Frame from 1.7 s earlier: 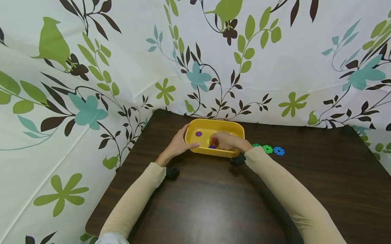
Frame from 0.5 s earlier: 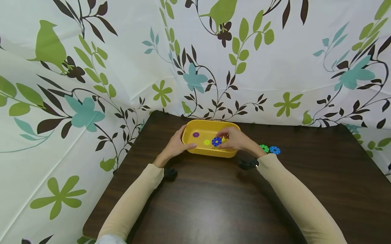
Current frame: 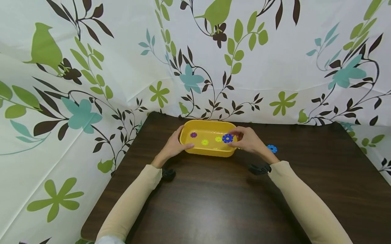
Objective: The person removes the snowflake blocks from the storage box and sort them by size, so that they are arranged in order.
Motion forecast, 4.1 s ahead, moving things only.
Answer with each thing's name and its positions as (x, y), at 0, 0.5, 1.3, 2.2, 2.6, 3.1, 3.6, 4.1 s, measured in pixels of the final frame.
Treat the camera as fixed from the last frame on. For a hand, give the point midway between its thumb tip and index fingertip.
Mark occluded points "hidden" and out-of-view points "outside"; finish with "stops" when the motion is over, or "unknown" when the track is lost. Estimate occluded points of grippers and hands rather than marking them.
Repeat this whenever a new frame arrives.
dark blue snowflake block: (227, 138) (249, 139) (278, 147) (283, 149) stops
right hand: (228, 141) (249, 141) (280, 147) (285, 150) (285, 147) (261, 136) (226, 139) (216, 148)

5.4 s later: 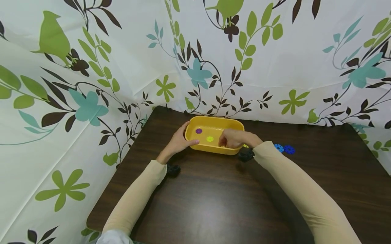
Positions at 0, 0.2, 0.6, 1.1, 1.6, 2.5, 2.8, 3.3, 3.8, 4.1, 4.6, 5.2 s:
small lime snowflake block: (222, 146) (222, 145) (223, 140) (236, 137) (259, 136) (298, 145) (302, 148) stops
right hand: (223, 148) (222, 148) (223, 143) (237, 139) (260, 138) (300, 147) (304, 150) (303, 151) (302, 146) (284, 136) (245, 131) (228, 138)

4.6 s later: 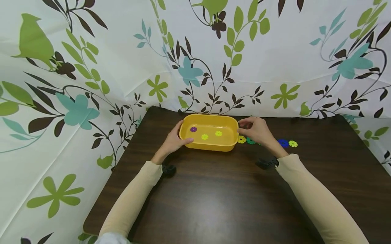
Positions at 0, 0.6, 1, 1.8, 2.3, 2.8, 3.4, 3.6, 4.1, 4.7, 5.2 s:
small lime snowflake block: (219, 134) (219, 134) (219, 134) (215, 134) (216, 131) (223, 128) (239, 128) (247, 129) (268, 132) (289, 138) (302, 141)
right hand: (238, 127) (222, 135) (220, 137) (216, 136) (216, 134) (222, 129) (239, 130) (247, 130) (269, 133) (290, 139) (303, 143)

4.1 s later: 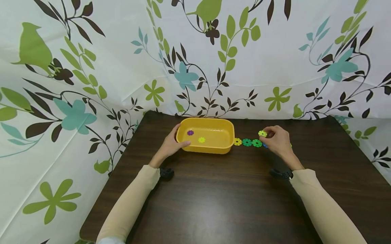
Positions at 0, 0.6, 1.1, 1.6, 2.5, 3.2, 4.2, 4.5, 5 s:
small lime snowflake block: (263, 134) (282, 139) (295, 142) stops
right hand: (264, 134) (284, 140) (297, 143) (299, 144) (293, 136) (252, 130) (206, 138) (201, 143) (200, 144)

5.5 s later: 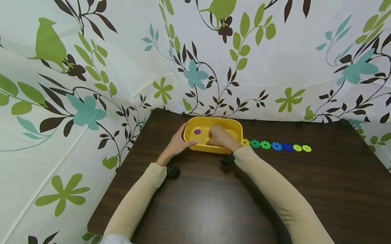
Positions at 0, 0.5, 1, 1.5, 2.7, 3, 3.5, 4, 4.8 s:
small lime snowflake block: (208, 140) (211, 137) (224, 134) (245, 132) (302, 142) (311, 144) (317, 146) (317, 148) hidden
right hand: (207, 144) (209, 140) (222, 135) (244, 134) (303, 143) (314, 145) (321, 148) (322, 148) (298, 127)

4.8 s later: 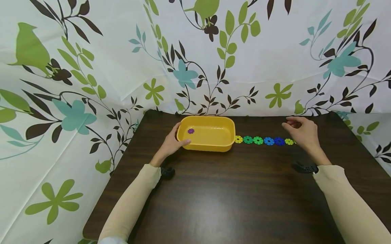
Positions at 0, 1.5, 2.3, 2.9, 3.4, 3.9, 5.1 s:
small purple snowflake block: (191, 131) (191, 131) (191, 131) (189, 131) (188, 132) (188, 133) (199, 128)
right hand: (287, 121) (203, 129) (189, 135) (187, 134) (187, 135) (187, 137) (196, 132)

